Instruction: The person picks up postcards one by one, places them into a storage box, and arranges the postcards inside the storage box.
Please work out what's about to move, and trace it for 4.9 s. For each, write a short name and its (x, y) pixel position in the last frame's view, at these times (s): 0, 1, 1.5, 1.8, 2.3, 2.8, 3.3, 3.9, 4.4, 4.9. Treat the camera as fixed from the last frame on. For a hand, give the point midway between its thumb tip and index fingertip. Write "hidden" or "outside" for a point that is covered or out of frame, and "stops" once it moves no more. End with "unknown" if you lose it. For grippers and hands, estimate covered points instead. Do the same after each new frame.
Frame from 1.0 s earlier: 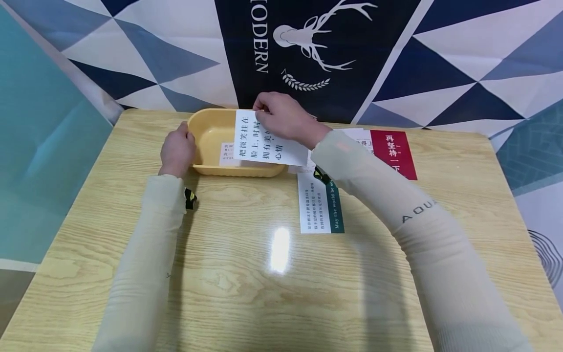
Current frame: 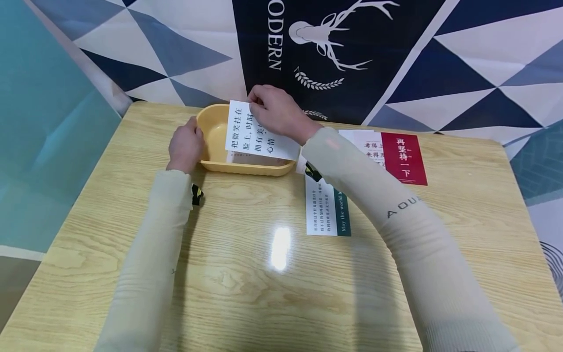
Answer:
white postcard with large dark Chinese text: (263, 132) (257, 140) (258, 141) (257, 144) (256, 147) stops
right hand: (259, 105) (249, 117) (251, 118) (251, 123) (250, 127) (251, 129) (250, 130) (252, 132) stops

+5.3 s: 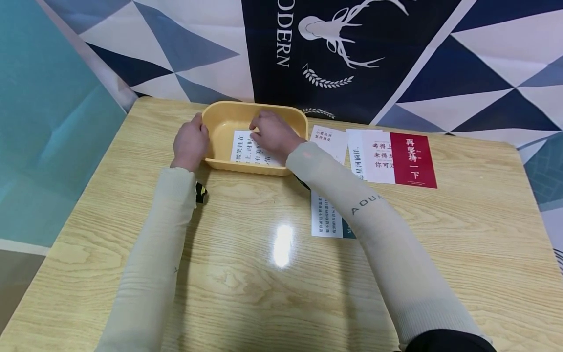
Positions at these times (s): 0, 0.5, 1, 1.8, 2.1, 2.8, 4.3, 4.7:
right hand: (260, 132) (262, 135) (263, 140) (281, 139) (290, 142) (324, 144) (348, 178) (348, 179)

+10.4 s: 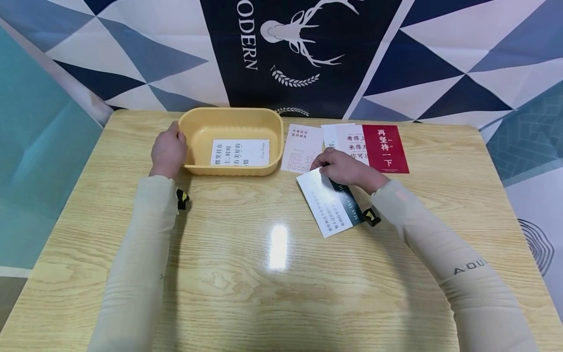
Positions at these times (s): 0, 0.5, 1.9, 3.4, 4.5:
white postcard with dark green stripe: (330, 200) (334, 199) (328, 162) (273, 136) (245, 145)
right hand: (327, 171) (328, 170) (313, 140) (248, 123) (219, 134)

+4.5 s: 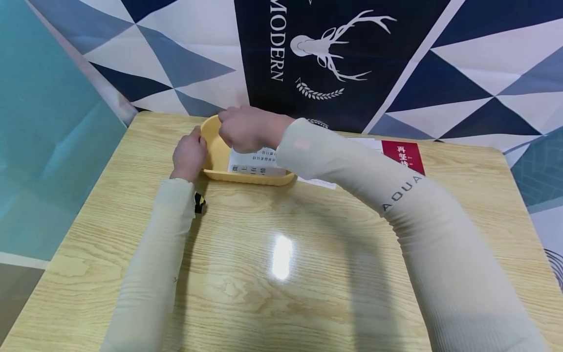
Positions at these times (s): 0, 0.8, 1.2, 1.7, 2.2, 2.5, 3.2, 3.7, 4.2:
white postcard with dark green stripe: (267, 154) (262, 157) (262, 158) stops
right hand: (243, 142) (243, 155) (243, 156) (239, 154) (249, 146) (264, 146) (268, 142) stops

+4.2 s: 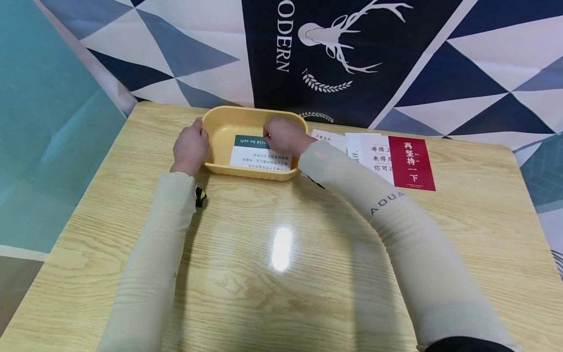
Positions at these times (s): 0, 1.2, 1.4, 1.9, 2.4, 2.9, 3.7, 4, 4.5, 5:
right hand: (275, 139) (296, 126) (314, 119) (363, 113) (418, 118) (444, 130) (448, 144) (450, 148) (449, 152) (442, 157)

